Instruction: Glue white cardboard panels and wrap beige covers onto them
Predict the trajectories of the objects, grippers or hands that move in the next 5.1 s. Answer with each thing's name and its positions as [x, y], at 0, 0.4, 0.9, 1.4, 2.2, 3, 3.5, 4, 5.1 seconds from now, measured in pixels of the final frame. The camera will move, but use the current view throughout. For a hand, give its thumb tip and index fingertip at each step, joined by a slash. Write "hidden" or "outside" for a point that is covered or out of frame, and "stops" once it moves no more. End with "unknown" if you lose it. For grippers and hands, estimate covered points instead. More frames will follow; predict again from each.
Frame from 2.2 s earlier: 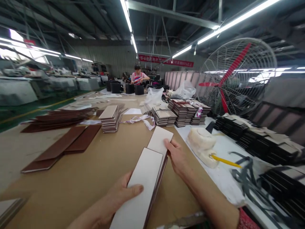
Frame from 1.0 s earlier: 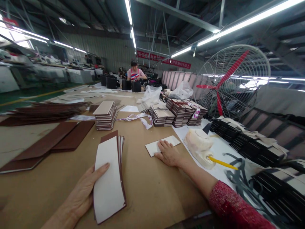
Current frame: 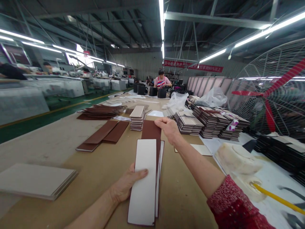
white panel with brown back: [151, 132] [195, 124] [194, 168] [196, 173] [195, 166] stops
white panel with brown back: hidden hidden hidden hidden hidden hidden hidden [160, 161] [213, 195]
white panel with brown back: [144, 181] [141, 177] [139, 174] [139, 176] [143, 176] [136, 179] [135, 179] [142, 175] [131, 165]
left hand: [148, 172]/[149, 163] [146, 167]/[145, 164] [145, 168]/[142, 162] [145, 169]/[142, 162] [145, 166]/[146, 159] [140, 167]/[142, 166] [139, 168]/[142, 166] [146, 164]/[146, 159] [132, 162]/[134, 152]
right hand: [156, 121]/[155, 124] [216, 109]/[213, 111] [191, 178]/[189, 166] [188, 183]/[195, 168] [155, 153]/[153, 162] [151, 157]/[149, 155] [150, 157]/[149, 156] [159, 155]/[156, 151] [185, 178]/[182, 163]

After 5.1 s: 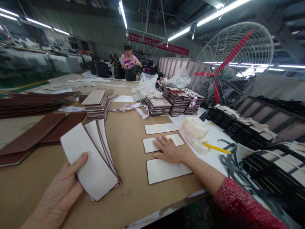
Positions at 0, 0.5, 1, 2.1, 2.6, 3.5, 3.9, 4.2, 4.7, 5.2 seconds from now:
white panel with brown back: [162, 143] [164, 139] [161, 137] stops
white panel with brown back: [170, 169] [170, 169] [170, 169] [170, 169] [170, 169] [167, 152] [159, 153] stops
white panel with brown back: hidden hidden hidden [122, 149] [173, 175] [176, 177] [148, 180] stops
white panel with brown back: hidden hidden hidden hidden hidden hidden hidden [107, 162] [104, 124] [107, 131]
white panel with brown back: hidden hidden hidden hidden hidden hidden hidden [64, 152] [44, 160] [19, 177]
white panel with brown back: [89, 162] [91, 162] [90, 161] [103, 168] [86, 161] [90, 162] [93, 167] [90, 166] [57, 181] [39, 200]
left hand: [90, 157]/[91, 146] [92, 157]/[92, 146] [91, 158]/[93, 146] [104, 157]/[105, 149] [85, 157]/[85, 147] [94, 157]/[93, 147] [94, 155]/[96, 147] [85, 152]/[90, 145] [52, 172]/[49, 162] [28, 193]/[28, 179]
right hand: [155, 154]/[153, 142] [157, 141]/[157, 133] [164, 150]/[162, 139] [124, 143]/[124, 149] [170, 156]/[161, 154] [165, 182]/[160, 162] [107, 152]/[105, 154] [97, 143]/[104, 152] [108, 113]/[110, 119] [103, 125]/[101, 124]

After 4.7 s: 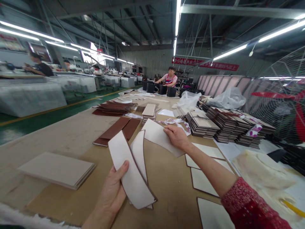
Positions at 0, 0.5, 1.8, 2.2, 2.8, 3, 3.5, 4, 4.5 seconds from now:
white panel with brown back: [162, 137] [157, 141] stops
white panel with brown back: [140, 156] [120, 162] [157, 155] [156, 152] [153, 154] stops
white panel with brown back: hidden hidden hidden [120, 204] [146, 144] [156, 166] [156, 179] [153, 172] [151, 170]
white panel with brown back: [129, 172] [115, 182] [119, 177] [123, 171] [111, 198] [76, 226] [121, 218] [144, 209] [144, 205]
left hand: [128, 163]/[126, 155] [113, 172]/[113, 161] [112, 168]/[117, 161] [116, 165]/[116, 159] [96, 183]/[102, 178] [63, 203]/[74, 198] [103, 199]/[103, 196] [121, 206]/[115, 189] [149, 193]/[144, 171]
right hand: [166, 128]/[165, 133] [155, 135]/[152, 133] [151, 145]/[150, 144] [143, 157]/[141, 155] [159, 140]/[158, 144] [165, 152]/[164, 157] [142, 217]/[129, 197] [164, 176]/[160, 175] [159, 168]/[165, 154]

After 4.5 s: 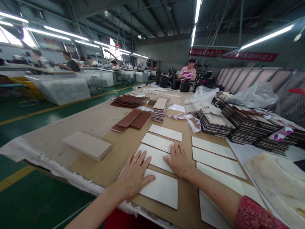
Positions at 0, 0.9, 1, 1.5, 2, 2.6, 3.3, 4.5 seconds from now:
white panel with brown back: [150, 186] [151, 175] stops
left hand: [154, 176]/[151, 158] [148, 171]/[148, 155] [145, 168]/[147, 154] [201, 213]/[201, 212] [214, 212]/[218, 205] stops
right hand: [165, 157]/[172, 147] [173, 146]/[177, 138] [185, 155]/[184, 144] outside outside outside outside outside

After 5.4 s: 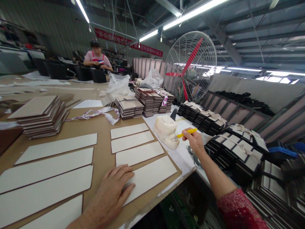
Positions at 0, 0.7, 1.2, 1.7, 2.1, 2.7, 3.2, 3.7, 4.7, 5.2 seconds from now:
yellow-handled glue brush: [185, 134] [181, 136] [186, 137] [193, 137] [163, 120] [127, 121] [127, 121] [138, 119] [140, 116] [127, 123]
left hand: [131, 184]/[135, 175] [132, 184]/[135, 175] [131, 195]/[138, 182] [112, 147]/[117, 146] [106, 147]/[114, 140] [108, 148]/[114, 139] [108, 147]/[114, 140] [107, 147]/[114, 140] [108, 147]/[114, 141] [108, 147]/[114, 142]
right hand: [184, 131]/[183, 133] [181, 134]/[180, 135] [183, 135]/[183, 135] [195, 133]/[195, 134] [167, 117]/[167, 118] [130, 116]/[129, 117] [128, 116]/[129, 117] [138, 114]/[139, 115] [140, 112]/[140, 113] [127, 118]/[128, 119]

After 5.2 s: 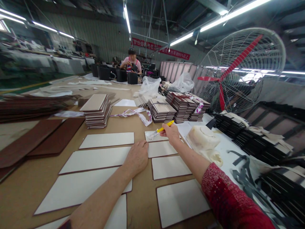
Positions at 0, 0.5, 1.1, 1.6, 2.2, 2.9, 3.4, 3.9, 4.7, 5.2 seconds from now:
yellow-handled glue brush: [163, 128] [179, 126] [184, 128] [168, 138] [175, 136] [190, 135] [167, 145] [190, 140] [188, 150] [181, 157]
left hand: [145, 150]/[148, 146] [145, 151]/[149, 145] [143, 148]/[148, 146] [144, 159]/[151, 160] [144, 159]/[149, 161] [143, 159]/[149, 161] [143, 159]/[148, 161] [143, 159]/[148, 161] [153, 147]/[155, 147] [144, 194]/[157, 181]
right hand: [162, 123]/[162, 124] [180, 121]/[181, 122] [184, 124]/[184, 125] [169, 133]/[169, 133] [173, 131]/[173, 134] [189, 132]/[189, 134] [168, 139]/[169, 141] [190, 137]/[189, 140] [189, 145]/[190, 145] [181, 151]/[183, 152]

